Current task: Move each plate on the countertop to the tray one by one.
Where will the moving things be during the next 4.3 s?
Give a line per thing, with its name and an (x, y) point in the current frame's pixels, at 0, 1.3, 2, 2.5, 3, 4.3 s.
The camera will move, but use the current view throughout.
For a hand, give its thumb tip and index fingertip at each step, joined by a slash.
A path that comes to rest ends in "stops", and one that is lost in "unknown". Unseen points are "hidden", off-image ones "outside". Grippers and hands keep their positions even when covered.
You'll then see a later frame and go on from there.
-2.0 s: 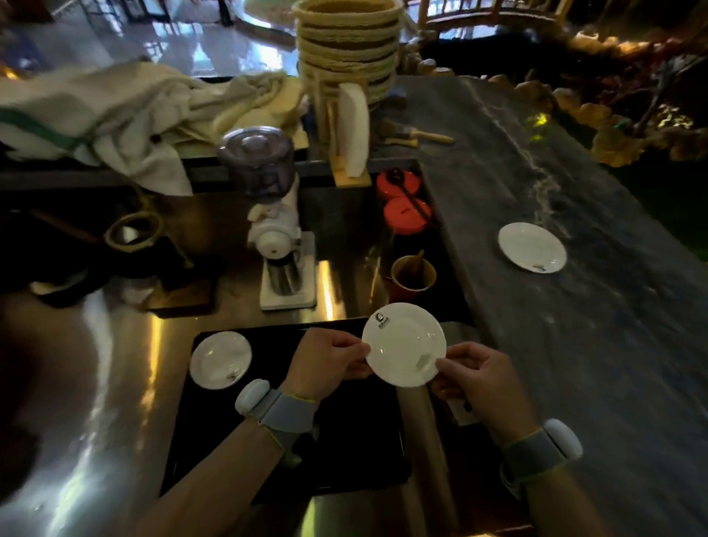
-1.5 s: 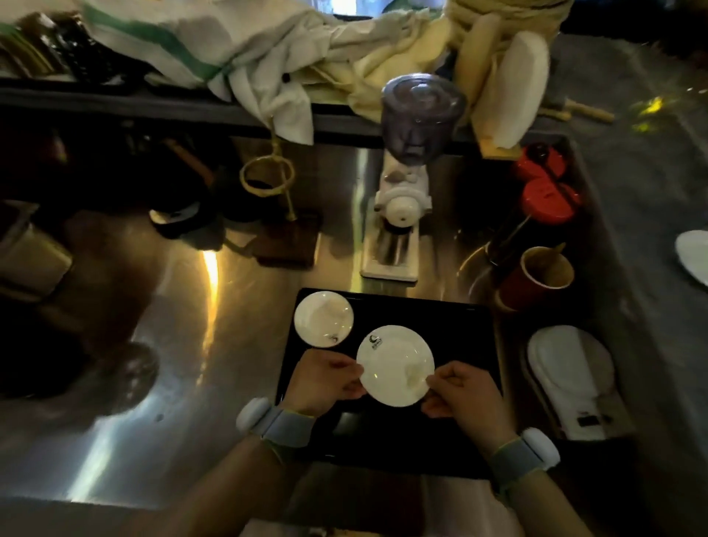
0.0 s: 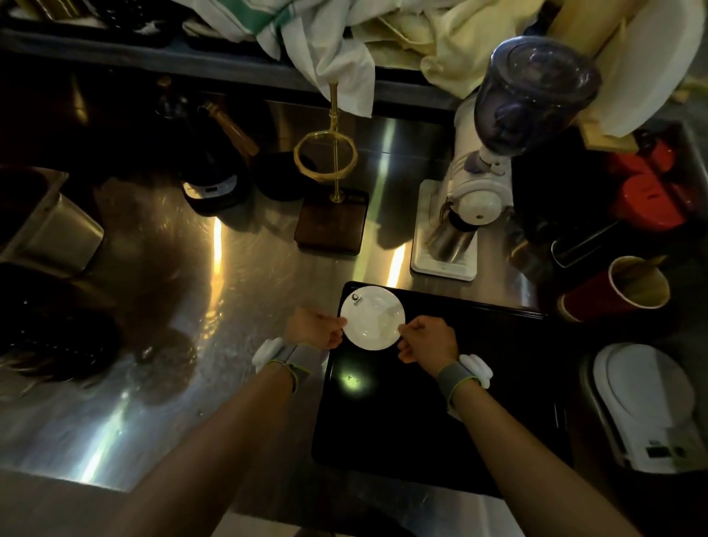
small white saucer with logo: outside outside outside outside outside (386, 350)
left hand: (343, 323)/(337, 330) outside outside outside outside/(695, 315) (357, 356)/(356, 354)
right hand: (401, 329)/(401, 337) outside outside outside outside (417, 367)/(418, 377)

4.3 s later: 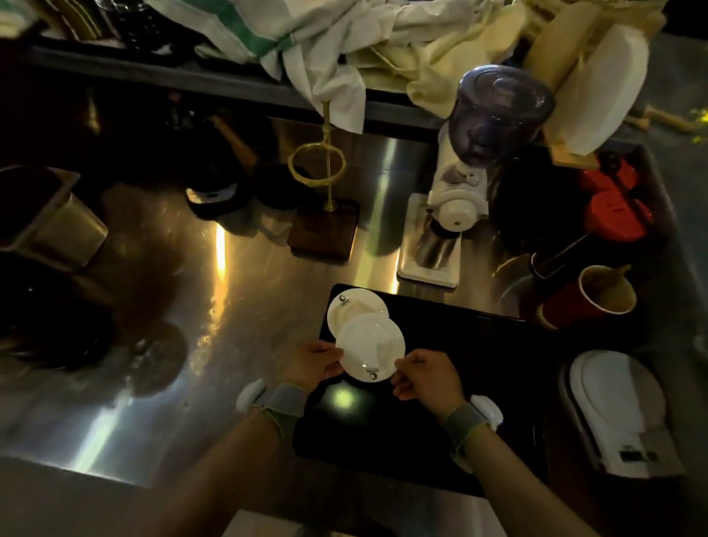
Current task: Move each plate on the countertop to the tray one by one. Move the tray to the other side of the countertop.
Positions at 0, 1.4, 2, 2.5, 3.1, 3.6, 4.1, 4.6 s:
small white saucer with logo: (370, 347) (359, 317) (359, 317) (359, 317) (360, 320) (361, 319) (351, 321) (321, 311)
black rectangular tray: (423, 387) (423, 387) (423, 387) (424, 383) (424, 385) (427, 389) (421, 395) (397, 389)
left hand: (342, 352)/(341, 349) (332, 342)/(326, 348) (325, 399)/(304, 386) (307, 400)/(303, 391) (314, 400)/(312, 399) (313, 387)/(313, 398) (296, 391)/(294, 399) (263, 386)/(258, 394)
right hand: (398, 363)/(399, 372) (397, 353)/(398, 361) (526, 439)/(535, 428) (537, 436)/(539, 431) (548, 432)/(548, 428) (542, 416)/(545, 434) (540, 426)/(543, 443) (523, 428)/(517, 445)

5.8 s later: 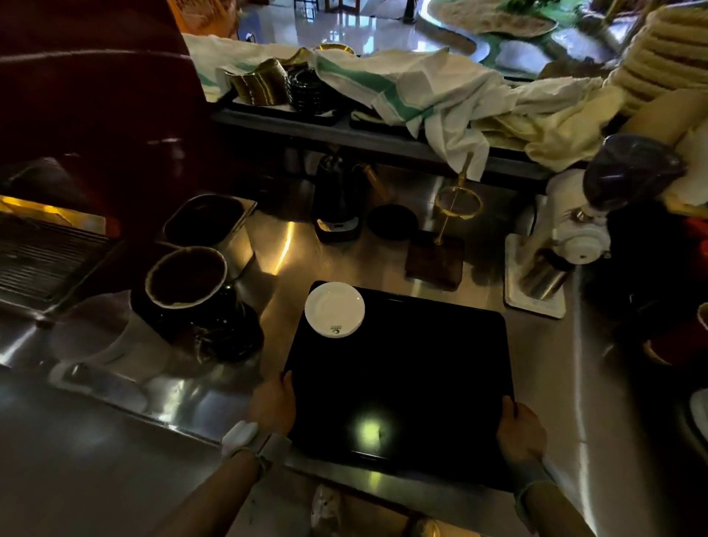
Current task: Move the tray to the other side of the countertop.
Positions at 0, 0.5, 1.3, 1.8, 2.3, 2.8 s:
small white saucer with logo: (334, 309) (327, 291) (321, 291) stops
black rectangular tray: (400, 380) (380, 354) (373, 349) stops
left hand: (287, 371)/(281, 379) (277, 341)/(272, 350) (301, 371)/(288, 374) (295, 385)/(279, 371) (265, 363)/(264, 361) (304, 373)/(303, 361)
right hand: (509, 400)/(503, 419) (475, 377)/(469, 398) (469, 367)/(470, 387) (471, 374)/(474, 385) (465, 377)/(466, 389) (477, 394)/(481, 414)

